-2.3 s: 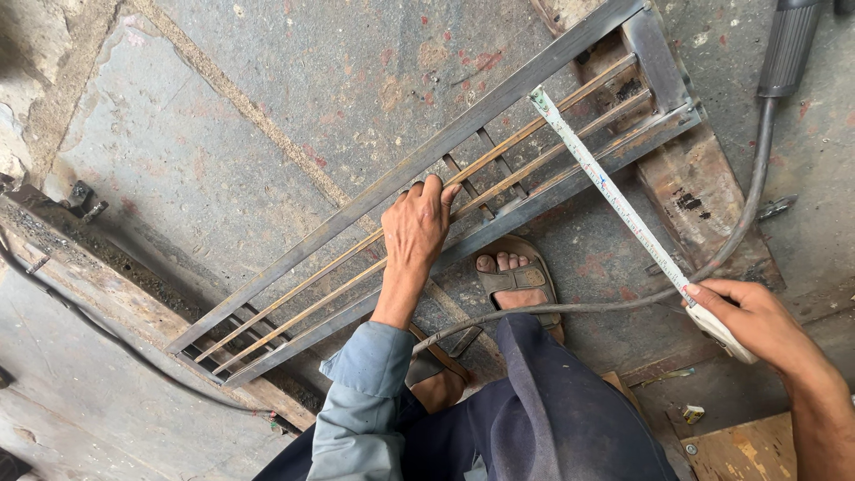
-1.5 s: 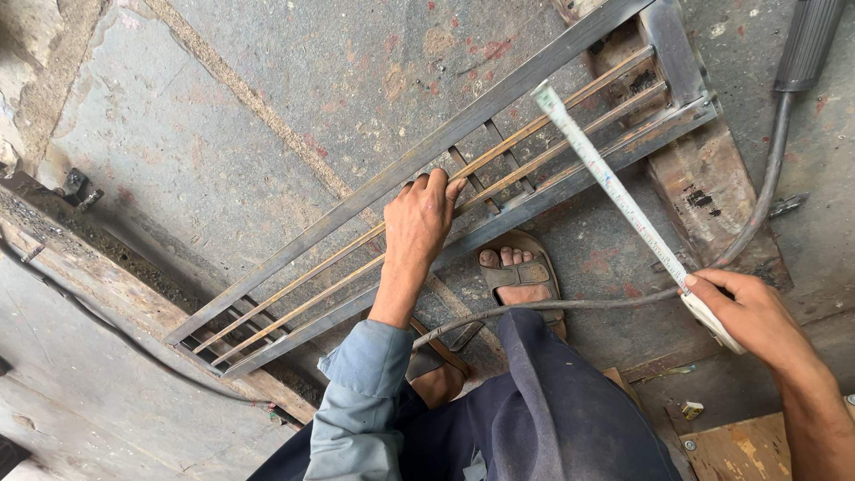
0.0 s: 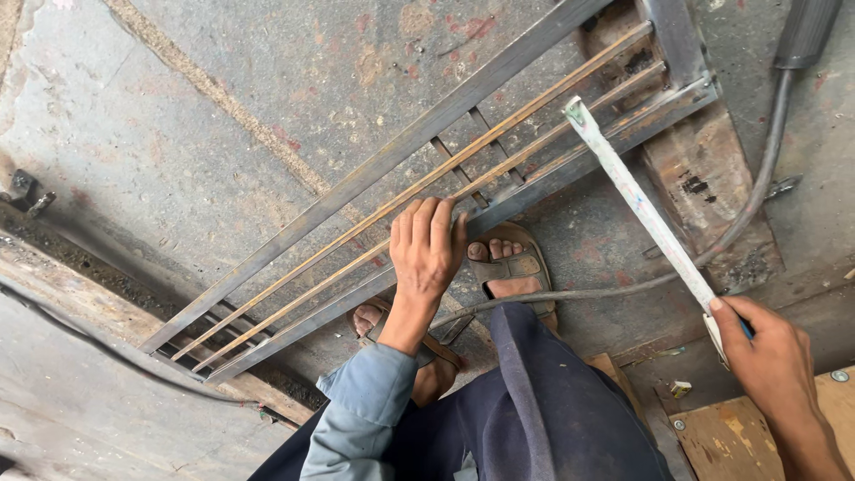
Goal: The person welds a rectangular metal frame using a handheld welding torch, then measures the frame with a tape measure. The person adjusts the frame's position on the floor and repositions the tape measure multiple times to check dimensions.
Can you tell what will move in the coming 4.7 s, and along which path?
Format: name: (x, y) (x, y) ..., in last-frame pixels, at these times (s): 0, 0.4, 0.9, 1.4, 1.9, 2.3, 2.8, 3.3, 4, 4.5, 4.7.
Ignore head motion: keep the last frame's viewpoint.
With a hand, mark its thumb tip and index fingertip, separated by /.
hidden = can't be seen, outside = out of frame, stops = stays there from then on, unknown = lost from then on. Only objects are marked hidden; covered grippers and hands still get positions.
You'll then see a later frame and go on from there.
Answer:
white tape measure: (655, 227) (655, 223) (647, 221) (634, 231) (634, 232) (623, 230) (628, 215) (632, 216) (632, 214) (656, 231) (653, 234)
thin rusty metal rod: (421, 223) (426, 220) (427, 217) (429, 217) (432, 215) (420, 226) (398, 241) (396, 250) (400, 245) (402, 238) (404, 234)
left hand: (463, 209)/(444, 194) (452, 209)/(433, 198) (450, 208)/(436, 203) (453, 209)/(439, 204) (453, 208)/(440, 202) (454, 210)/(443, 204) (459, 206)/(440, 210) (463, 206)/(441, 212) (466, 203)/(444, 207) stops
right hand: (713, 304)/(718, 297) (714, 302)/(721, 298) (704, 303)/(705, 301) (693, 303)/(690, 304) (691, 302)/(689, 303) (680, 295)/(678, 290) (675, 279)/(672, 275) (674, 278)/(671, 274) (677, 276)/(671, 274) (705, 296)/(703, 287) (706, 299)/(704, 290)

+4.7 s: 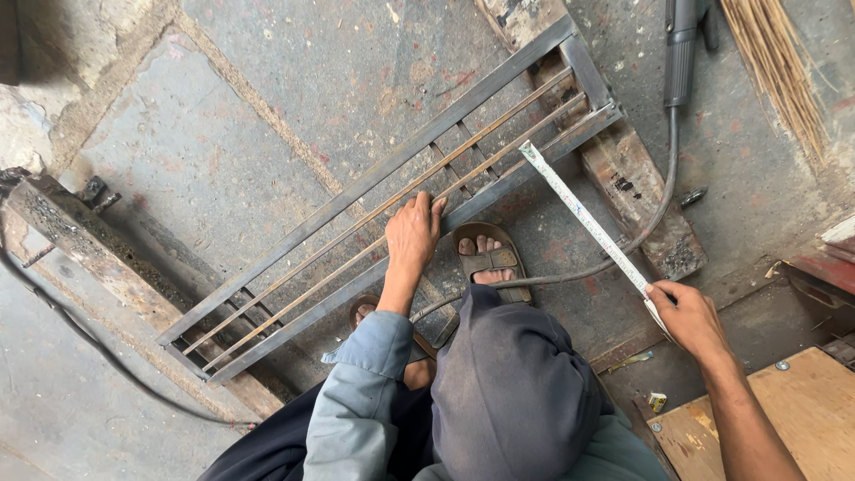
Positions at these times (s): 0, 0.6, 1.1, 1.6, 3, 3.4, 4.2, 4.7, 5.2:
white tape measure: (603, 239) (598, 238) (596, 237) (596, 239) (586, 223) (585, 224) (587, 225) (576, 211) (575, 204)
thin rusty metal rod: (395, 231) (402, 226) (403, 224) (404, 224) (415, 223) stops
left hand: (443, 200)/(427, 206) (443, 200)/(427, 207) (442, 200)/(426, 207) (441, 201)/(426, 208) (428, 182)/(416, 182) (429, 183)/(418, 184) (429, 183)/(419, 185) (429, 183)/(419, 184) (423, 193)/(407, 194)
right hand: (651, 288)/(651, 285) (643, 288)/(644, 286) (642, 289)/(643, 287) (641, 289)/(643, 286) (632, 275)/(634, 274) (631, 276)/(632, 275) (631, 279)/(632, 278) (627, 265)/(629, 264) (626, 257)/(629, 259)

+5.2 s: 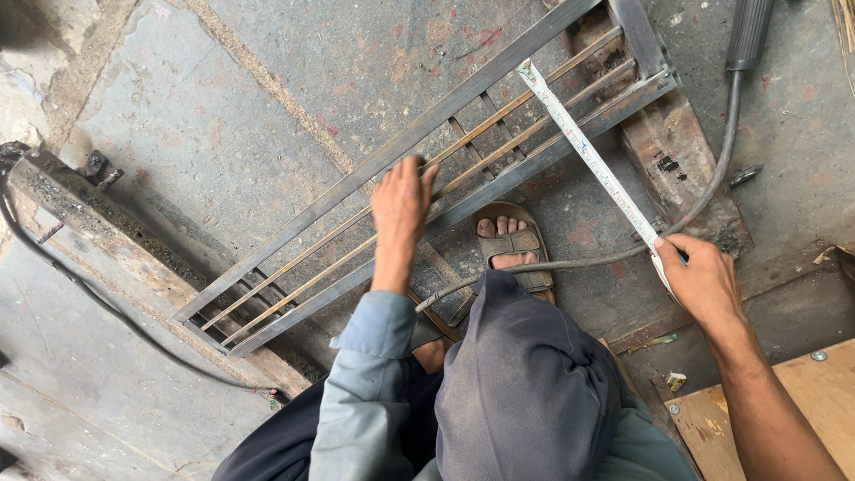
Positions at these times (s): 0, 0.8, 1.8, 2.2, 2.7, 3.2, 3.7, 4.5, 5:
white tape measure: (605, 180) (601, 183) (600, 185) (600, 185) (600, 184) (599, 184) (600, 185) (604, 182) (632, 174)
left hand: (437, 167)/(420, 168) (406, 194)/(381, 207) (429, 171)/(410, 181) (429, 171)/(410, 184) (431, 171)/(411, 184) (431, 169)/(414, 177) (433, 168)/(420, 170) stops
right hand: (659, 242)/(661, 243) (657, 246)/(660, 244) (655, 248)/(657, 248) (655, 249)/(656, 248) (654, 249)/(657, 248) (654, 248)/(656, 247) (654, 246)/(657, 245) (659, 244)/(663, 245) (680, 248)/(680, 247)

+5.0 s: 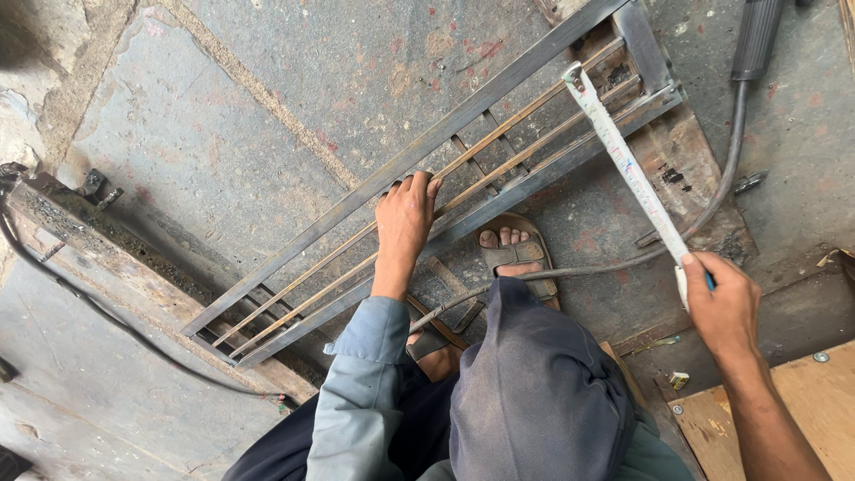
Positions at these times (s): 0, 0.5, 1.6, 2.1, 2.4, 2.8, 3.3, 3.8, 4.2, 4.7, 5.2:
white tape measure: (639, 184) (658, 198) (629, 201) (625, 203) (623, 204) (624, 206) (624, 205) (626, 206) (641, 215) (637, 224) (630, 222)
left hand: (438, 182)/(424, 183) (454, 209)/(441, 190) (454, 205)/(445, 189) (455, 203)/(445, 194) (454, 203)/(445, 197) (453, 203)/(444, 197) (452, 202)/(442, 197) (452, 201)/(443, 195) (451, 200)/(444, 189) stops
right hand: (688, 259)/(688, 257) (711, 269)/(714, 265) (683, 268)/(685, 266) (677, 270)/(678, 268) (677, 269)/(678, 268) (679, 270)/(679, 270) (679, 272)/(679, 272) (679, 272)/(679, 272) (700, 286)/(701, 282) (693, 288)/(696, 284) (685, 287)/(686, 285)

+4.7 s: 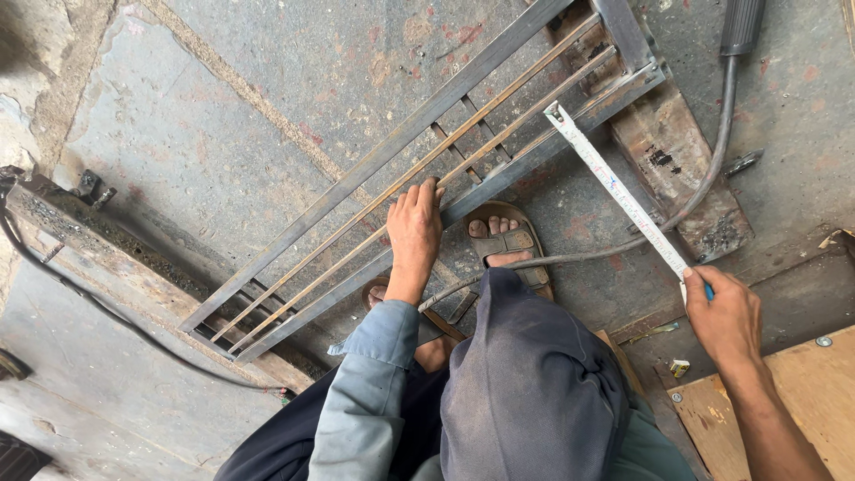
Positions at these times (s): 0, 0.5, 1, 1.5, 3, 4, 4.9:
left hand: (439, 190)/(432, 179) (444, 194)/(429, 176) (450, 188)/(441, 168) stops

